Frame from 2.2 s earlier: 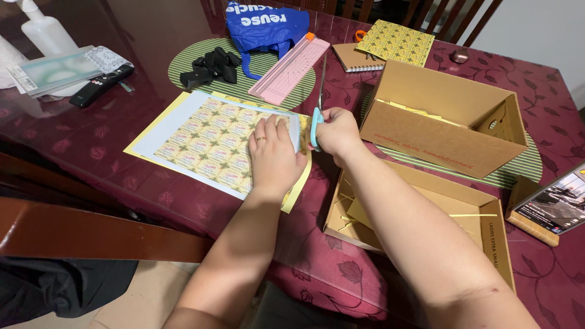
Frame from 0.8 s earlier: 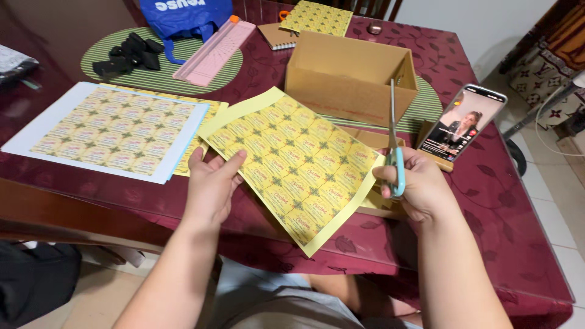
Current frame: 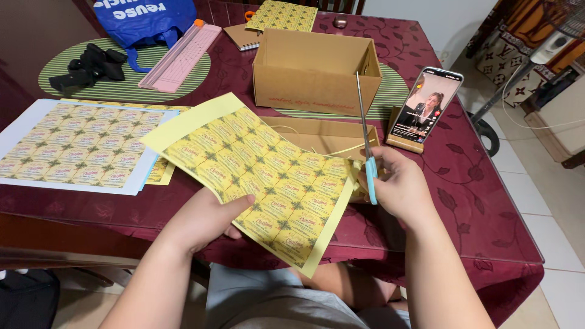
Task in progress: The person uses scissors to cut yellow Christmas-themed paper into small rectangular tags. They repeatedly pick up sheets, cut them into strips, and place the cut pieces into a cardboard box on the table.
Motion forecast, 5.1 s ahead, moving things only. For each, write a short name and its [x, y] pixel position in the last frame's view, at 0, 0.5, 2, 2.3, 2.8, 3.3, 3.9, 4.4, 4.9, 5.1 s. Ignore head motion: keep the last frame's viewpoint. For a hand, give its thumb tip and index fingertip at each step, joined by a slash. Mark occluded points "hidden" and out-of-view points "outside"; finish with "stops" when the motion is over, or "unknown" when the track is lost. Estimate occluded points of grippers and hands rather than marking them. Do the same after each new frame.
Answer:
scissors with light blue handles: [367, 151] [367, 158] [355, 171] [349, 174] [341, 179] [338, 195] stops
yellow Christmas tag sheet: [261, 178] [247, 111] [207, 115] [198, 111] [202, 112] [196, 101] [199, 105] stops
left hand: [249, 198]/[252, 192] [256, 153]/[256, 142] [253, 163]/[249, 147] [255, 162]/[250, 146] [257, 160]/[252, 146] [256, 162]/[248, 145] [258, 164]/[254, 147] stops
right hand: [359, 175]/[364, 155] [363, 190]/[373, 184] [349, 200]/[336, 204] [343, 204]/[332, 204] [344, 206]/[334, 211] [342, 228]/[329, 226] stops

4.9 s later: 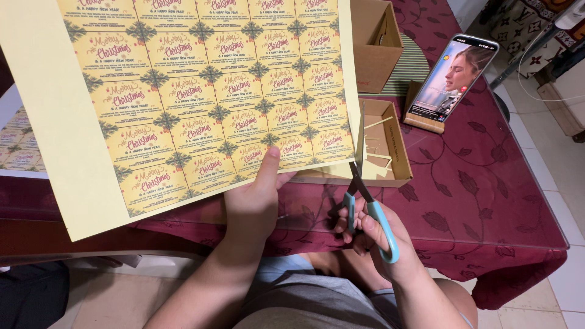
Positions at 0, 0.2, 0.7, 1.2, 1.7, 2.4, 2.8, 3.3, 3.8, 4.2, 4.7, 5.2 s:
scissors with light blue handles: [357, 183] [358, 182] [358, 183] [358, 183] [357, 184] [357, 185] [357, 185] [361, 182] [364, 181] [362, 181] [361, 182] [368, 176]
yellow Christmas tag sheet: [203, 84] [203, 83] [202, 84] [203, 84] [202, 84] [201, 88] [203, 91] [217, 100] [220, 100] [220, 101] [222, 102] [231, 106]
left hand: [274, 152]/[269, 132] [274, 152]/[268, 132] [274, 151]/[267, 130] [274, 151]/[266, 130] [273, 151]/[265, 130] [273, 153]/[264, 132] [273, 153]/[265, 133] [281, 159]/[275, 141] [283, 162]/[277, 143] [282, 161]/[279, 143] [282, 163]/[279, 145] [289, 170]/[287, 151]
right hand: [365, 218]/[349, 214] [365, 219]/[348, 212] [362, 219]/[347, 217] [361, 219]/[351, 219] [359, 218]/[351, 222] [357, 218]/[353, 226] [358, 218]/[355, 227] [360, 214]/[351, 221] [361, 210]/[353, 218] [361, 211]/[354, 219] [358, 211]/[351, 220] [362, 204]/[354, 216]

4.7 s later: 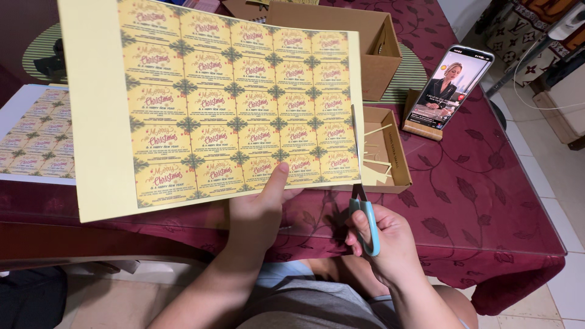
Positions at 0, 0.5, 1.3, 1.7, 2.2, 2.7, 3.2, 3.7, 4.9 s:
scissors with light blue handles: [358, 185] [365, 179] [367, 177] [371, 171] [368, 170] [372, 166] [370, 166] [369, 166] [380, 158]
yellow Christmas tag sheet: [226, 107] [234, 111] [238, 112] [244, 113] [243, 112] [245, 116] [244, 118] [244, 119] [254, 123]
left hand: [283, 166]/[280, 149] [289, 172]/[287, 154] [291, 174]/[290, 158] [295, 177]/[293, 164] [293, 176]/[294, 165] [294, 184]/[295, 179] [295, 185]/[296, 186] [294, 187]/[295, 189] [295, 196]/[299, 192]
right hand: [356, 213]/[350, 221] [360, 206]/[352, 218] [359, 206]/[351, 217] [364, 200]/[355, 213] [362, 201]/[354, 214] [367, 193]/[353, 203] [364, 193]/[351, 202] [363, 194]/[353, 205] [375, 181]/[359, 199]

